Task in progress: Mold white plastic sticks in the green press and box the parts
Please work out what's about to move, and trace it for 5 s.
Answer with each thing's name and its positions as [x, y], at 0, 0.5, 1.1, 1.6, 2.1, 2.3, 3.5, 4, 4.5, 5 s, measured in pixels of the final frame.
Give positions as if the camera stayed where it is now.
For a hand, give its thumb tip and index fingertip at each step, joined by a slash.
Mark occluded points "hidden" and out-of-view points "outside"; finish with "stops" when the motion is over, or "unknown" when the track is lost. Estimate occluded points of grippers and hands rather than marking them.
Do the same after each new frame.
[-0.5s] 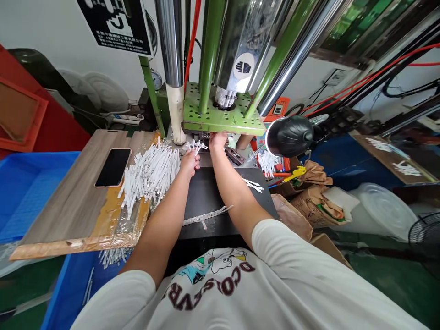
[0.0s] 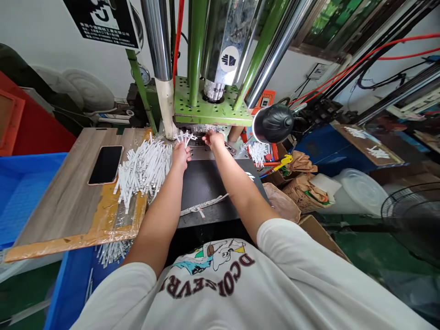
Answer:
slotted metal insert bar: [201, 206] [201, 206] [201, 206] [201, 206] [201, 206] [201, 206] [205, 132] stops
slotted metal insert bar: [199, 130] [199, 130] [199, 130] [204, 132] [209, 185] [208, 190] stops
bunch of white molded sticks: [185, 138] [208, 146] [237, 173] stops
white plastic runner scrap: hidden hidden [214, 147] [207, 153] stops
right hand: [208, 133]/[207, 133] [212, 144]/[211, 140] [220, 148]/[217, 145] unknown

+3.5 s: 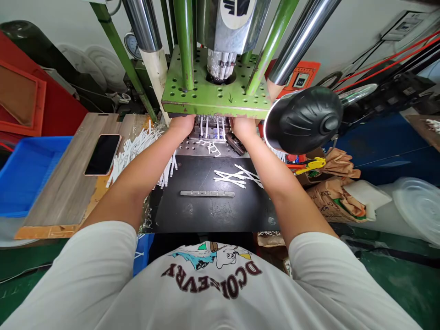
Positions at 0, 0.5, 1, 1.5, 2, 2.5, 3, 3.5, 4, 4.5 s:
white plastic runner scrap: [210, 148] [210, 148] [210, 148] [210, 148] [210, 148] [210, 148] [210, 148] [202, 145] hidden hidden
left hand: [195, 119]/[194, 118] [210, 118]/[201, 113] [192, 144]/[193, 134] [166, 229]/[162, 219] [167, 224]/[162, 215] unknown

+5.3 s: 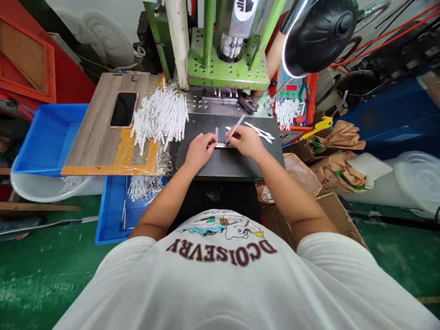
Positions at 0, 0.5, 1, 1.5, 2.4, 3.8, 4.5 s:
bunch of white molded sticks: [256, 132] [256, 132] [256, 132] [256, 132] [256, 132] [240, 125] [239, 136]
left hand: [215, 144]/[217, 144] [190, 148]/[196, 138] [166, 150]/[169, 141] [166, 142]/[164, 142] [208, 144]/[213, 145] [232, 133]/[236, 117] [241, 119]/[240, 116]
right hand: [229, 138]/[226, 138] [238, 141]/[227, 134] [180, 131]/[177, 125] [183, 133]/[181, 127] [235, 145]/[230, 145] [240, 135]/[245, 113] [243, 113]/[244, 112]

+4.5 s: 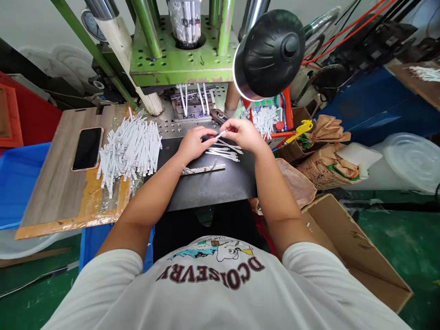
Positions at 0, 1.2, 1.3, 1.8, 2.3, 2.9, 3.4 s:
bunch of white molded sticks: [194, 99] [194, 99] [194, 99] [194, 99] [194, 99] [176, 100] [178, 105]
single white plastic stick: [219, 137] [210, 146] [210, 144] [264, 120] hidden hidden hidden
left hand: [216, 141]/[216, 137] [219, 136]/[217, 143] [219, 136]/[217, 142] [213, 135]/[213, 136] [205, 132]/[206, 132] [176, 118]/[176, 114] [172, 113]/[163, 103]
right hand: [218, 134]/[219, 132] [211, 129]/[214, 131] [212, 128]/[213, 130] [265, 94]/[263, 103] [242, 119]/[244, 126] unknown

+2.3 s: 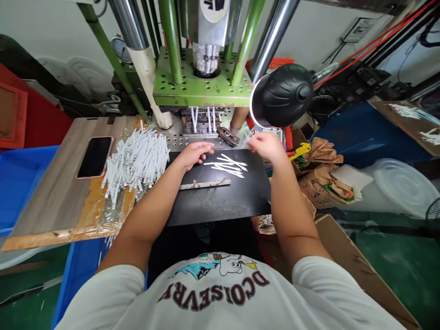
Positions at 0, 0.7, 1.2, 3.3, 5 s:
slotted metal insert bar: [203, 113] hidden hidden [242, 203] [216, 199]
slotted metal insert bar: [205, 184] [205, 184] [205, 184] [205, 184] [201, 118]
bunch of white molded sticks: [203, 119] [188, 117] [189, 121] [187, 122] hidden
left hand: [214, 148]/[213, 147] [186, 133]/[187, 129] [183, 128]/[175, 118] [200, 127]/[196, 140] [178, 117]/[182, 114]

